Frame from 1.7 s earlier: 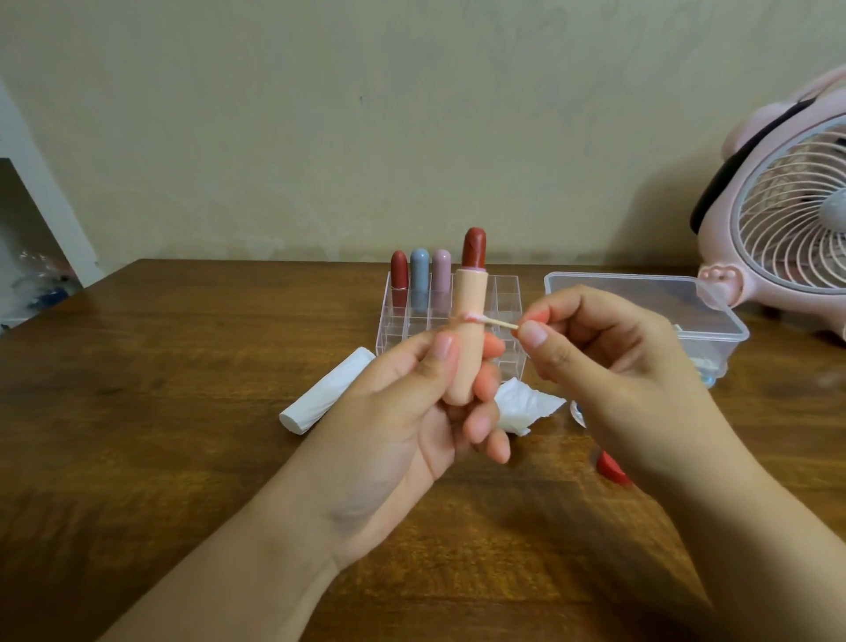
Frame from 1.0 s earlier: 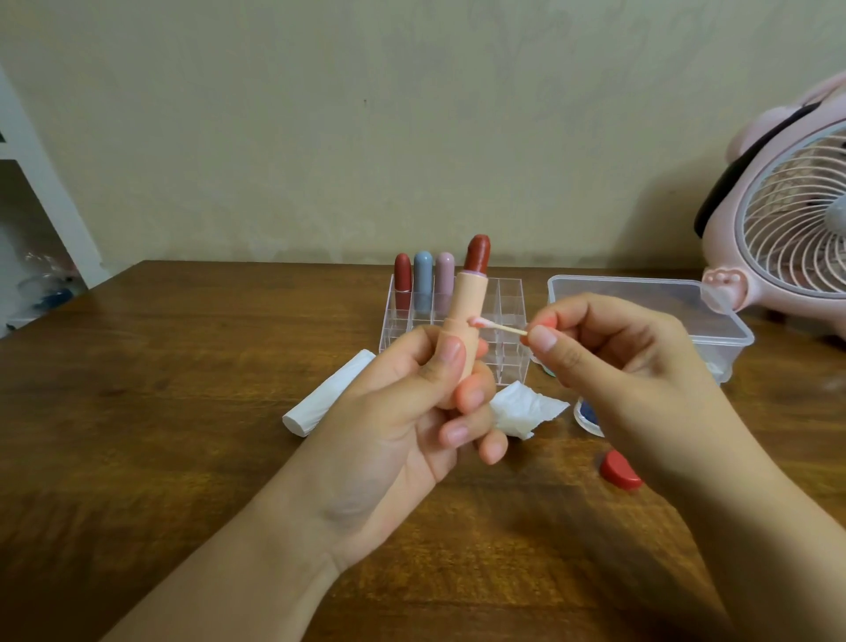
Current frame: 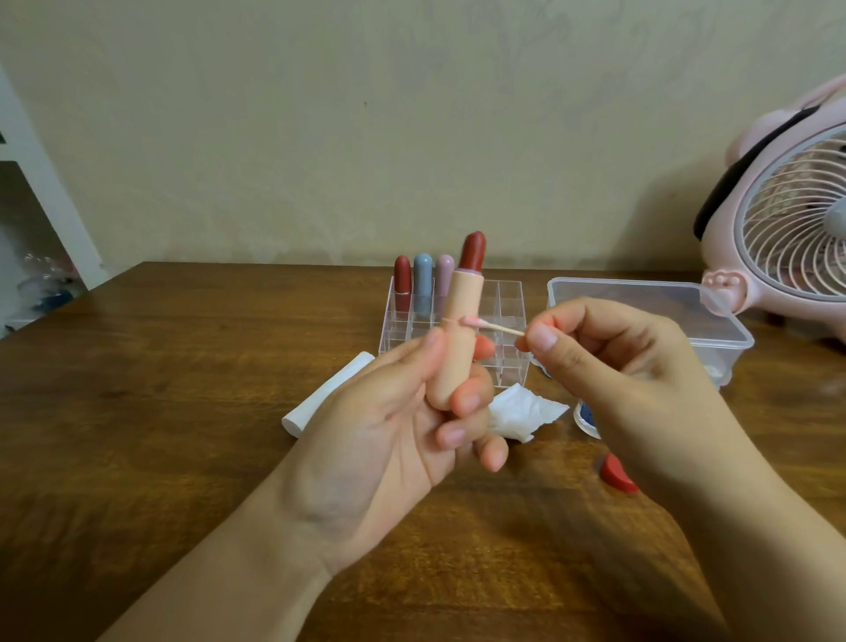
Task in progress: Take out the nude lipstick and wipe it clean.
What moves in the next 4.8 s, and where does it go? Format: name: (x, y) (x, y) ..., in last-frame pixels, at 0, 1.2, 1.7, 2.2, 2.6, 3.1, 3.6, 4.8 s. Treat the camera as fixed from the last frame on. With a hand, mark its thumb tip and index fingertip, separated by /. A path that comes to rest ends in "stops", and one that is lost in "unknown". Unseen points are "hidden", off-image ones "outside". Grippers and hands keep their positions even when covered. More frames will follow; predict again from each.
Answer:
nude lipstick tube with red bullet: (459, 324) (478, 332) (473, 329) (471, 333) (475, 334) (476, 334) (477, 330) (470, 320)
pink-tipped cotton swab: (509, 331) (508, 337) (522, 336) (509, 340) (504, 350) (518, 336) stops
left hand: (465, 340)/(513, 350) (463, 342)/(527, 372) (471, 349)/(513, 354) (484, 346)/(521, 353) (460, 338)/(526, 366) (493, 359)/(506, 361) (464, 343)/(534, 361) (469, 343)/(517, 342)

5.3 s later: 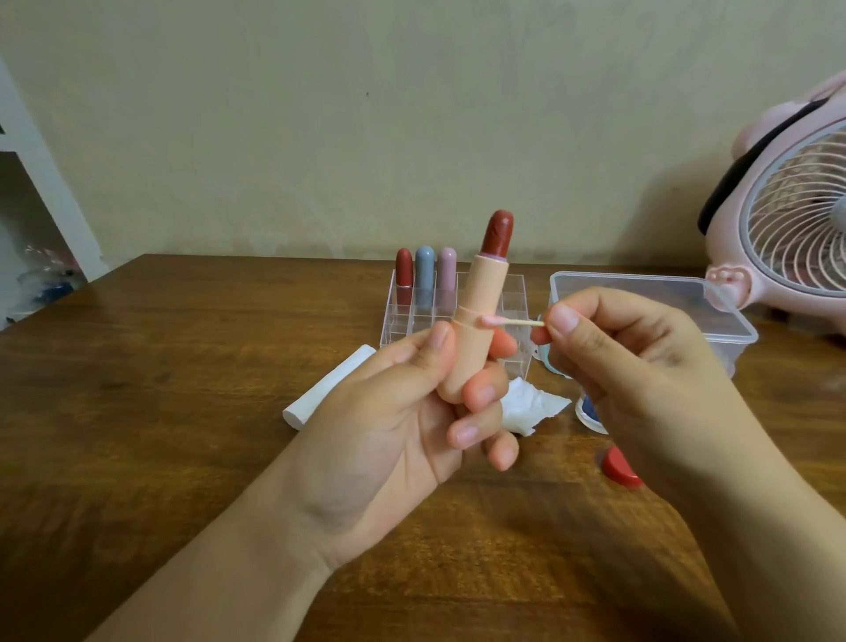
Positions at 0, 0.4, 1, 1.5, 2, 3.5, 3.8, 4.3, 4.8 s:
nude lipstick tube with red bullet: (477, 312) (482, 315) (470, 306) (482, 313) (484, 320) (460, 327) (455, 323) (479, 311) (485, 322)
pink-tipped cotton swab: (526, 323) (525, 319) (529, 315) (517, 325) (517, 327) (486, 328) (477, 327) (523, 327) (523, 329)
left hand: (466, 328)/(538, 349) (471, 332)/(542, 348) (464, 330)/(523, 340) (488, 344)/(522, 342) (488, 337)/(527, 348) (480, 357)/(447, 352) (480, 346)/(446, 343) (463, 331)/(522, 335) (488, 338)/(531, 357)
right hand: (539, 307)/(520, 343) (533, 304)/(530, 347) (551, 319)/(539, 341) (524, 320)/(525, 350) (531, 327)/(521, 347) (503, 332)/(531, 380) (487, 341)/(507, 375) (539, 319)/(522, 347) (537, 316)/(521, 351)

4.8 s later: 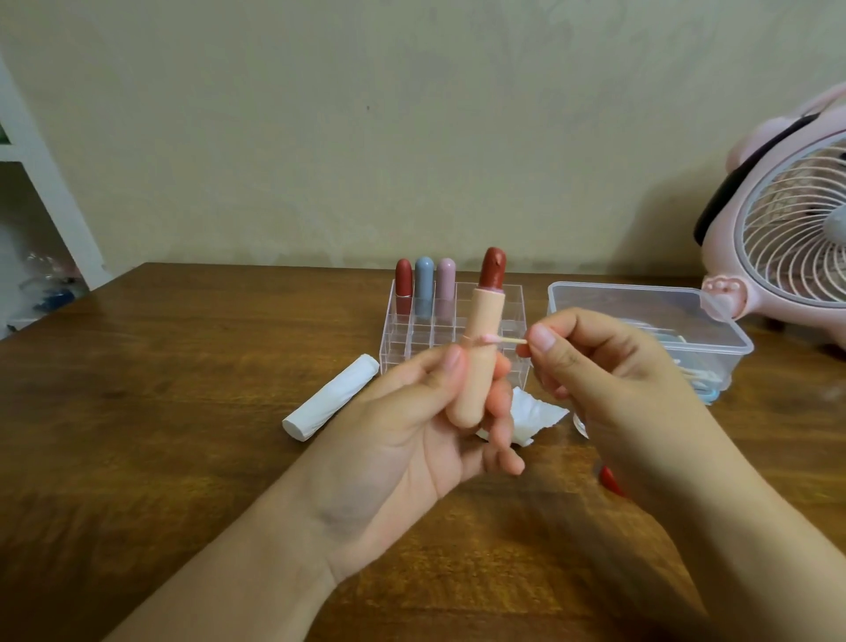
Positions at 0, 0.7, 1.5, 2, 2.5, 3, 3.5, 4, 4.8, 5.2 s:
nude lipstick tube with red bullet: (480, 340) (434, 370) (441, 403) (437, 410) stops
nude lipstick cap: hidden hidden hidden (383, 420) (371, 322) (416, 367) (409, 356) (416, 375) (408, 363) (378, 382)
pink-tipped cotton swab: (520, 342) (512, 356) (501, 376) (504, 370) (499, 339) (469, 369) (459, 390) (467, 389) (470, 384) (483, 403)
left hand: (485, 351)/(528, 370) (455, 375)/(447, 371) (460, 406)/(443, 388) (426, 420)/(415, 352) (354, 291)/(391, 313) (416, 321)/(451, 361) (404, 316)/(433, 341) (423, 328)/(439, 380) (424, 326)/(436, 361) (415, 380)/(398, 376)
right hand: (533, 329)/(518, 363) (511, 362)/(507, 381) (499, 379)/(499, 395) (502, 375)/(504, 393) (516, 354)/(501, 355) (488, 382)/(468, 380) (477, 408)/(460, 412) (484, 406)/(470, 419) (480, 393)/(475, 418) (483, 404)/(493, 430)

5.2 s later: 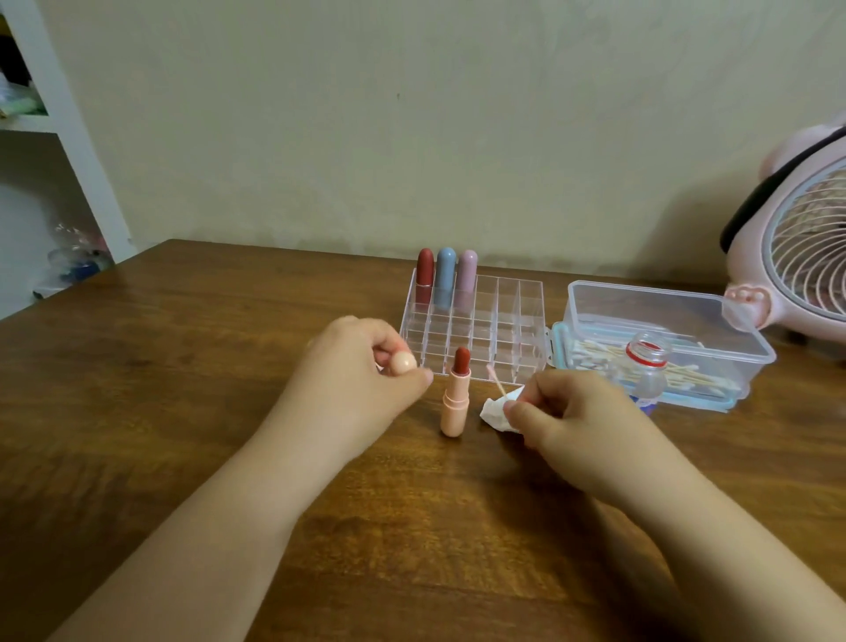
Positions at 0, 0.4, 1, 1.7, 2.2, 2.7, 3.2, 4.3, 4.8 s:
nude lipstick tube with red bullet: (456, 396) (456, 396) (462, 394) (525, 373) (529, 370) (411, 322) (390, 316) (455, 363) (511, 243)
nude lipstick cap: (402, 364) (412, 403) (412, 406) (412, 406) (412, 406) (412, 406) (412, 417) (493, 352) (528, 217)
pink-tipped cotton swab: (504, 392) (479, 430) (489, 445) stops
left hand: (435, 366)/(419, 361) (426, 400)/(430, 390) (477, 414)/(450, 359) (554, 404)/(537, 364) (529, 399)/(545, 410) (425, 346)/(413, 327) (409, 336)/(395, 325) (464, 373)/(470, 351) (454, 320)/(449, 314)
right hand: (501, 394)/(509, 421) (472, 423)/(497, 449) (447, 381)/(445, 376) (528, 344)/(496, 374) (543, 350)/(501, 352) (465, 390)/(459, 364) (415, 397)/(394, 392) (491, 352)/(493, 339) (528, 202)/(529, 192)

